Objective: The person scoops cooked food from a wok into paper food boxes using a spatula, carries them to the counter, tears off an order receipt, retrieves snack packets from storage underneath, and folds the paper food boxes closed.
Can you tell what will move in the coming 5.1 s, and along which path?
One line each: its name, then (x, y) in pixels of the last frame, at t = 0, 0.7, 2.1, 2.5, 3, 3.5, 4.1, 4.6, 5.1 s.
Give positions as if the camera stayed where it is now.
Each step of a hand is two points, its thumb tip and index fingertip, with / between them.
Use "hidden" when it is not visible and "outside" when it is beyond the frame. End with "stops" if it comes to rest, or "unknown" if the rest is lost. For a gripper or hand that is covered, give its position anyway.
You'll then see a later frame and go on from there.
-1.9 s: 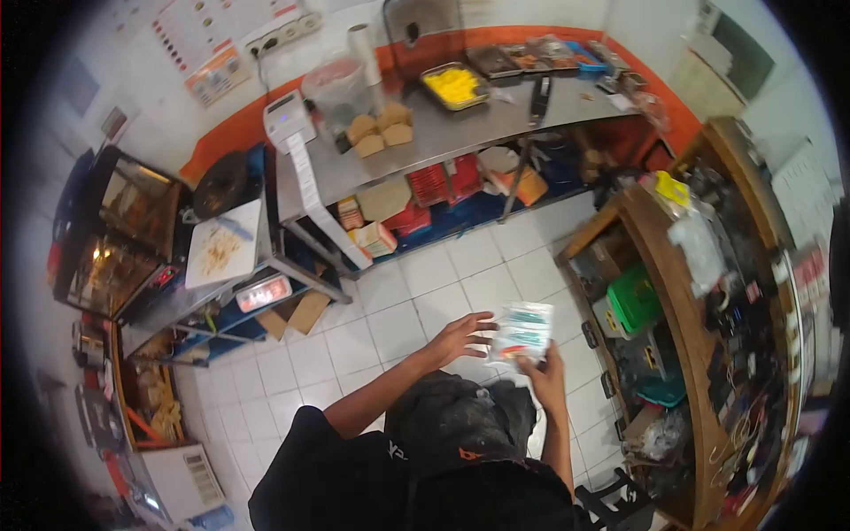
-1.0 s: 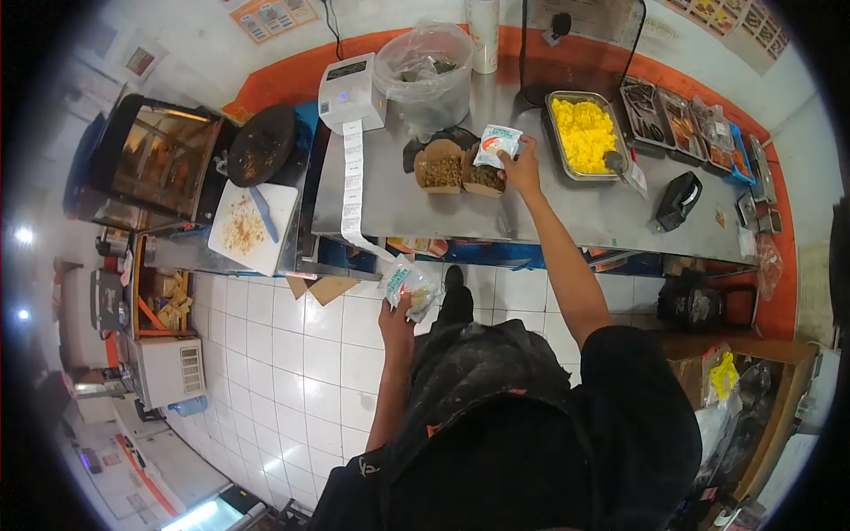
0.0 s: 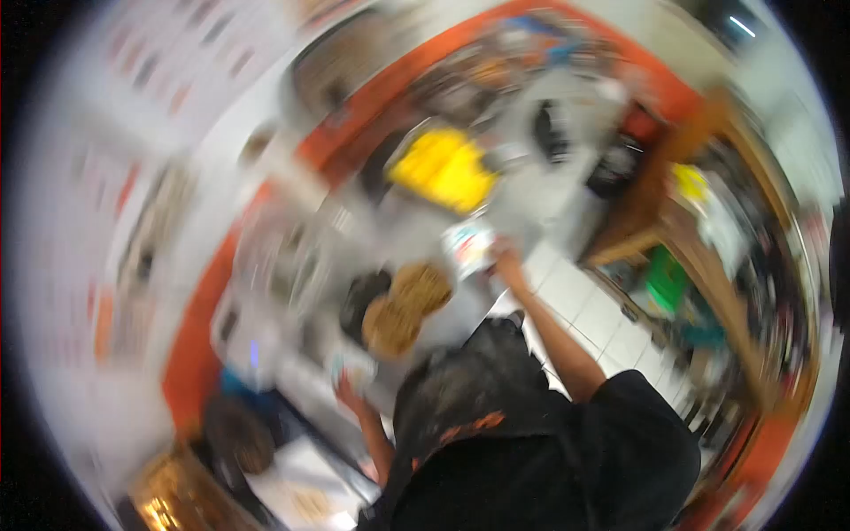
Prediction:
white snack packet: (469, 247) (503, 292) (476, 227) stops
brown paper food box: (421, 288) (421, 288) (421, 288) (421, 288) (421, 288) (457, 269) (456, 272) stops
left hand: (354, 380)/(344, 369) (433, 282)/(434, 271) (361, 358)/(360, 354) (371, 367)/(369, 363) (384, 344)/(380, 339) (461, 307)/(448, 301) (456, 282)/(418, 278) (449, 292)/(429, 277) (458, 279)/(420, 281)
right hand: (485, 268)/(486, 251) (522, 296)/(524, 290) (442, 266)/(445, 254) (445, 245)/(452, 246) (459, 256)/(452, 245) (475, 252)/(467, 240) (483, 258)/(460, 230) (482, 273)/(445, 242) (478, 267)/(459, 255)

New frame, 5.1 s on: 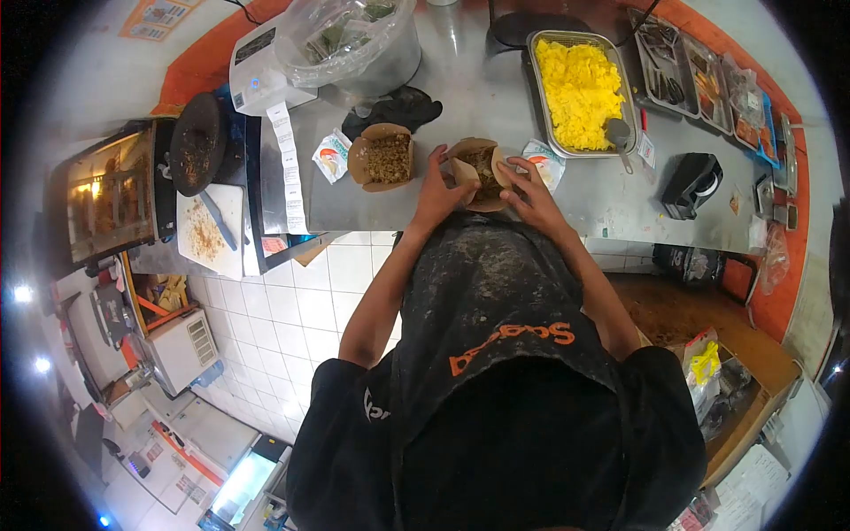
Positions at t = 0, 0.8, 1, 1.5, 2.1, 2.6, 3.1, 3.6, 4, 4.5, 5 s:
left hand: (476, 182)/(446, 148) (474, 182)/(450, 155) (466, 173)/(453, 157) (461, 176)/(450, 172) (462, 188)/(444, 170) (472, 193)/(473, 167) (478, 199)/(481, 162) (470, 203)/(467, 174) (475, 202)/(464, 172) (482, 197)/(466, 184) (484, 197)/(470, 174)
right hand: (502, 193)/(500, 165) (493, 181)/(501, 160) (492, 172)/(501, 166) (514, 164)/(515, 157) (492, 200)/(499, 167) (489, 196)/(481, 176) (485, 210)/(489, 178) (490, 198)/(512, 167) (488, 201)/(498, 186) (495, 191)/(495, 189) (491, 198)/(496, 190)

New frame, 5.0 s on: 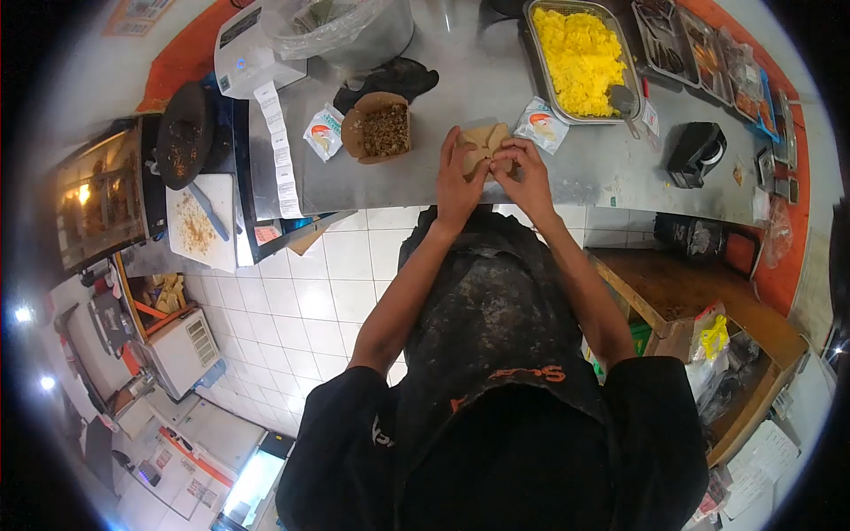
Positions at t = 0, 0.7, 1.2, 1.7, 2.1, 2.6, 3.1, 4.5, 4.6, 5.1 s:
left hand: (489, 163)/(473, 140) (485, 150)/(482, 145) (480, 146)/(481, 143) (481, 143)/(481, 142) (478, 149)/(475, 135) (481, 148)/(471, 126) (483, 147)/(476, 130) (487, 148)/(479, 129) (488, 149)/(479, 129) (483, 154)/(465, 127)
right hand: (497, 165)/(501, 156) (497, 166)/(503, 159) (498, 166)/(501, 159) (498, 165)/(501, 156) (498, 164)/(500, 158) (503, 163)/(503, 154) (503, 163)/(504, 155) (504, 160)/(503, 144) (506, 159)/(507, 147) (508, 150)/(517, 134)

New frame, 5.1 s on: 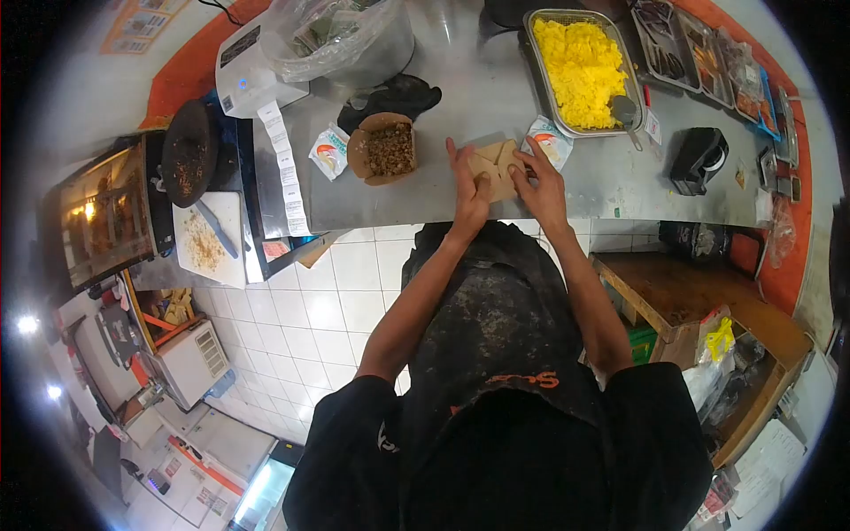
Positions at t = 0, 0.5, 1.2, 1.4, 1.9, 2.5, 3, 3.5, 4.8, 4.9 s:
left hand: (488, 173)/(469, 146) (493, 171)/(467, 147) (495, 173)/(467, 148) (493, 173)/(465, 148) (493, 174)/(467, 147) (497, 174)/(468, 149) (499, 174)/(470, 152) (499, 170)/(470, 145) (354, 154)/(349, 139) (355, 155)/(352, 143)
right hand: (512, 168)/(520, 151) (512, 171)/(515, 157) (512, 175)/(515, 157) (510, 176)/(512, 165) (510, 179)/(513, 171) (511, 176)/(517, 169) (517, 168)/(519, 163) (523, 175)/(522, 163) (410, 151)/(422, 138) (405, 152)/(414, 139)

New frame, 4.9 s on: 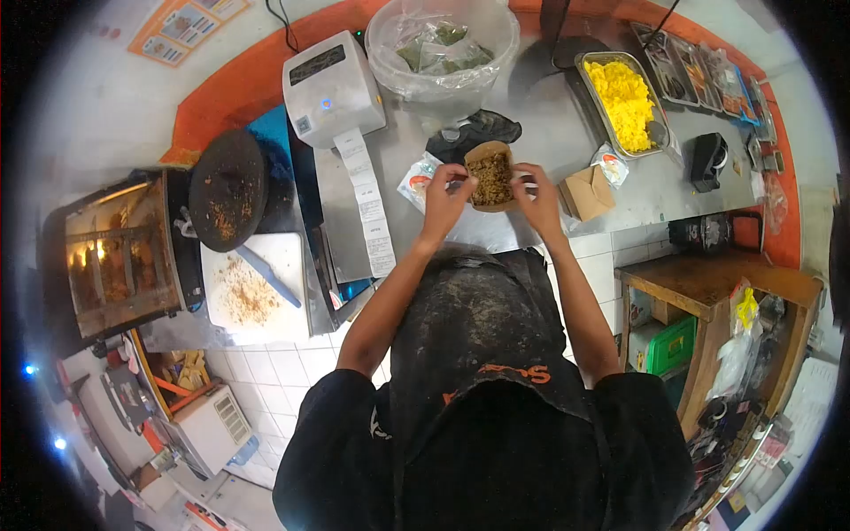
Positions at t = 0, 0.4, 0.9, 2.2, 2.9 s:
left hand: (474, 181)/(467, 170) (495, 183)/(474, 163) (469, 185)/(448, 152) (498, 178)/(489, 169) (499, 197)/(489, 180)
right hand: (522, 178)/(526, 166) (508, 177)/(512, 168) (521, 174)/(525, 139) (504, 185)/(507, 175) (518, 190)/(512, 174)

